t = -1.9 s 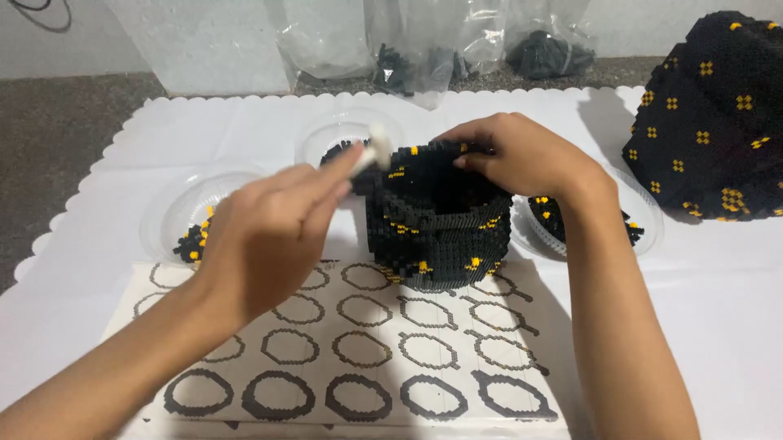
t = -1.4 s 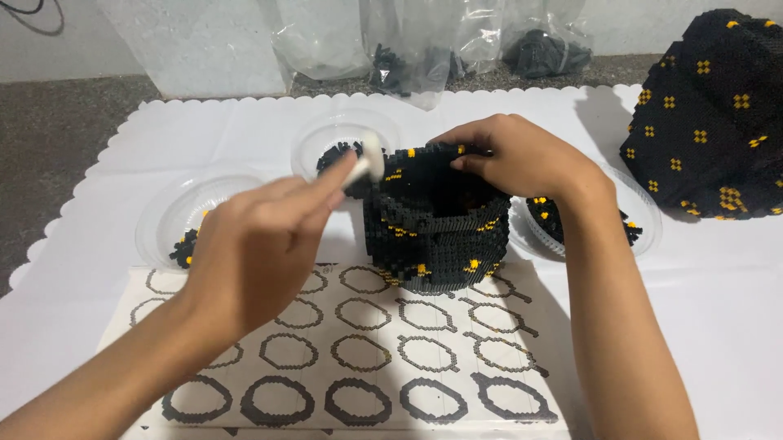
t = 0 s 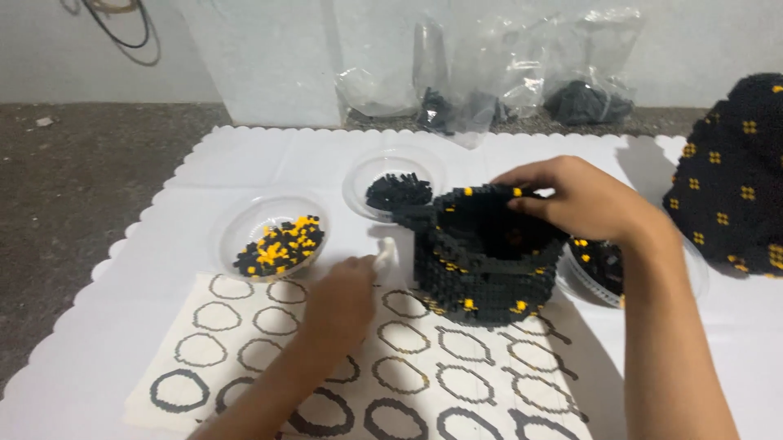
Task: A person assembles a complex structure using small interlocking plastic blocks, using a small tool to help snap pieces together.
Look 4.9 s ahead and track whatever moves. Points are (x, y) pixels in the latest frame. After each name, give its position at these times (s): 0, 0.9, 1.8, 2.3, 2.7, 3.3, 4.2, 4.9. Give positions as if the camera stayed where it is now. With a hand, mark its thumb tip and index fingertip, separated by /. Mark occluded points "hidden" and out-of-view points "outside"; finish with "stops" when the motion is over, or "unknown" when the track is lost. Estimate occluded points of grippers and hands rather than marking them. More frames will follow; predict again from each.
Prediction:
hollow black and yellow block structure: (487, 257) (488, 253) (482, 256) (482, 256) (472, 252) (484, 248) (501, 248) (503, 242)
small white plastic mallet: (379, 262) (346, 290) stops
small black brick: hidden hidden (448, 129) (448, 176) (489, 174) (547, 170) (611, 195) (463, 262)
left hand: (355, 286)/(369, 276) (370, 188)/(393, 194) (462, 156)/(450, 118) (413, 207)/(421, 201) (438, 248)/(434, 192) (464, 276)/(439, 197) (474, 292)/(459, 204) (472, 279)/(459, 205)
right hand: (514, 204)/(494, 189) (513, 202)/(495, 188) (461, 179)/(455, 139) (461, 182)/(448, 171) (489, 196)/(469, 183) (555, 181)/(550, 159) (619, 207)/(621, 189) (476, 272)/(468, 263)

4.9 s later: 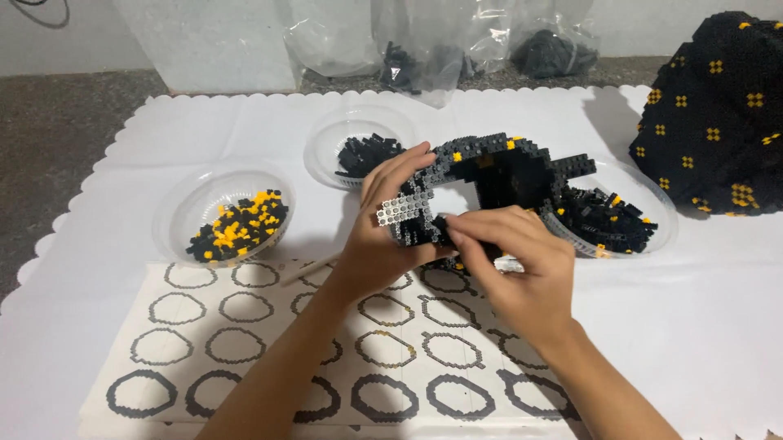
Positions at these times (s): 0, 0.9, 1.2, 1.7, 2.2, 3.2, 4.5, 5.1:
right hand: (456, 233)/(446, 224) (443, 238)/(454, 198) (447, 237)/(454, 202) (442, 239)/(448, 208) (444, 240)/(457, 202) (443, 235)/(455, 209) (445, 243)/(451, 199) (447, 243)/(445, 189)

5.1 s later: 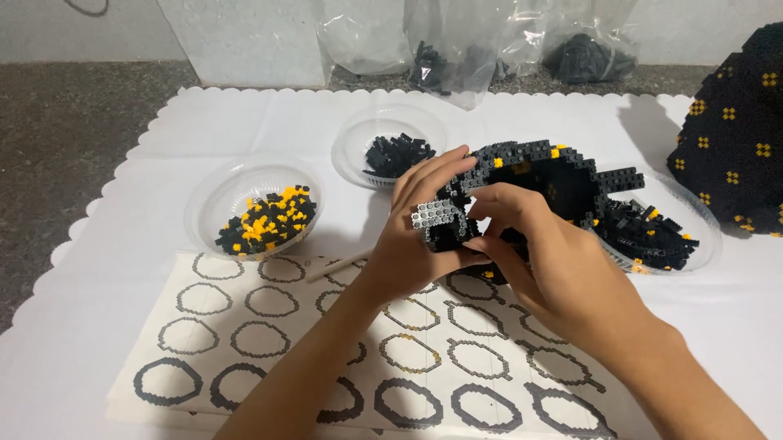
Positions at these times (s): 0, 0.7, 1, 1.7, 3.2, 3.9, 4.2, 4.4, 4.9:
hollow black and yellow block structure: (521, 202) (502, 205) (508, 207) (519, 213) (510, 222) stops
small white plastic mallet: (343, 263) (343, 263) (343, 263) (343, 263) hidden (409, 287) (414, 306) (414, 317) (422, 299)
left hand: (491, 248)/(472, 166) (481, 259)/(464, 162) (477, 258)/(463, 159) (474, 261)/(471, 161) (332, 281)/(344, 266) (406, 338)/(410, 314) (400, 344)/(408, 322) (391, 358)/(413, 335) (413, 346)/(415, 325)
right hand: (484, 249)/(485, 193) (517, 228)/(557, 137) (719, 136)/(664, 131) (668, 168)/(565, 144) (597, 184)/(580, 178) (596, 187)/(574, 172) (594, 183)/(561, 174) stops

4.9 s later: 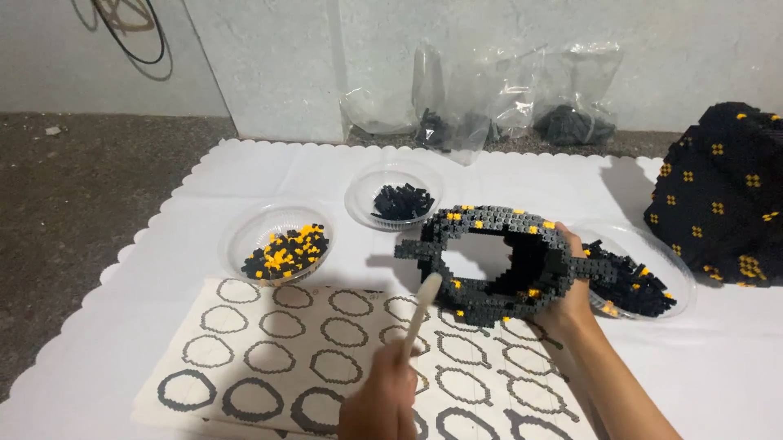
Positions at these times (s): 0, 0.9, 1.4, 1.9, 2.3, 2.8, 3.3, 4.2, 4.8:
small white plastic mallet: (415, 324) (422, 312) (448, 267) (510, 270) (402, 310) (400, 316) (412, 312) (422, 308) (403, 304)
left hand: (407, 370)/(409, 352) (405, 345)/(416, 347) (436, 310)/(448, 307) (485, 316)/(498, 315) (389, 355)/(418, 352) (392, 361)/(407, 352) (392, 355)/(411, 344) (402, 347)/(413, 346) (385, 349)/(406, 344)
right hand: (564, 232)/(544, 223) (564, 233)/(552, 221) (560, 233)/(540, 214) (547, 244)/(532, 218) (543, 246)/(535, 221) (564, 234)/(550, 222) stops

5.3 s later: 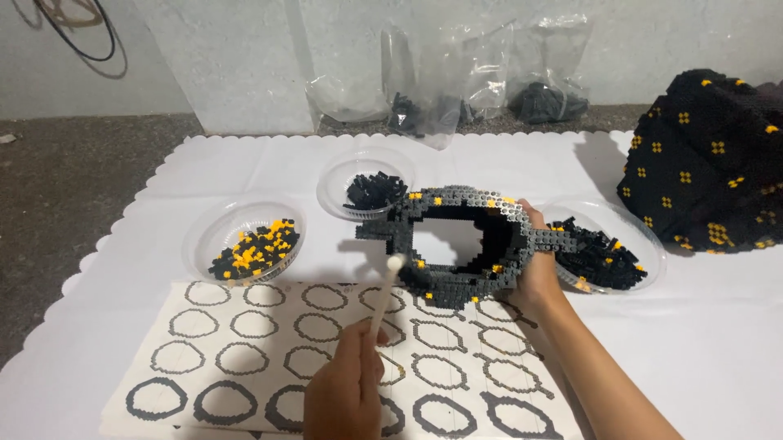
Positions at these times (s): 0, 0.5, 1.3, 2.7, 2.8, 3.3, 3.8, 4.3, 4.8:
small white plastic mallet: (382, 302) (375, 301) (398, 307) (350, 300) (333, 305) hidden hidden hidden hidden
left hand: (367, 342)/(384, 341) (368, 351)/(387, 346) (378, 344)/(399, 350) (335, 329)/(341, 330) (318, 326)/(318, 328) (412, 273)/(389, 299) (415, 270)/(397, 288) (441, 309)/(394, 202) (449, 313)/(399, 199)
right hand: (531, 209)/(516, 198) (529, 204)/(501, 208) (528, 209)/(519, 196) (527, 208)/(515, 200) (527, 212)/(518, 198) (531, 216)/(523, 201) (528, 217)/(520, 207) (523, 209)/(502, 206) (519, 206)/(486, 209)

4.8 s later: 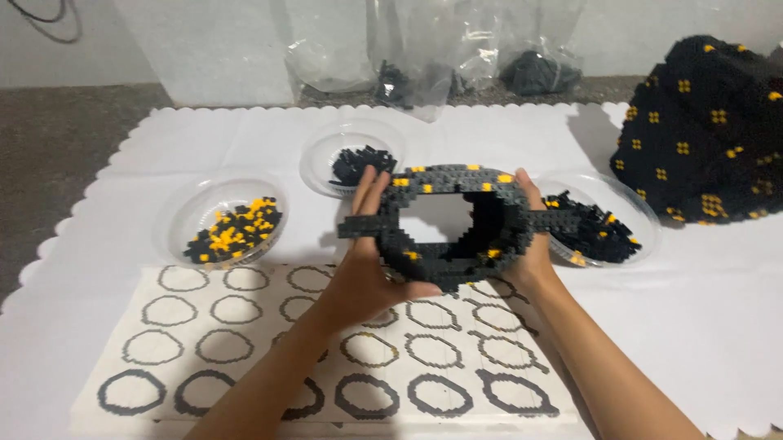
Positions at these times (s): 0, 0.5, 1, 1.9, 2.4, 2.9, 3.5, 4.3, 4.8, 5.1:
left hand: (445, 293)/(389, 171) (437, 283)/(385, 174) (440, 283)/(389, 175) (395, 247)/(392, 175) unknown
right hand: (517, 178)/(480, 182) (525, 178)/(492, 179) (524, 182)/(493, 185) (529, 189)/(524, 179) (525, 186)/(522, 177) (525, 183)/(519, 175) (526, 181)/(514, 174) (536, 197)/(522, 190) (529, 182)/(515, 177) (528, 174)/(511, 171)

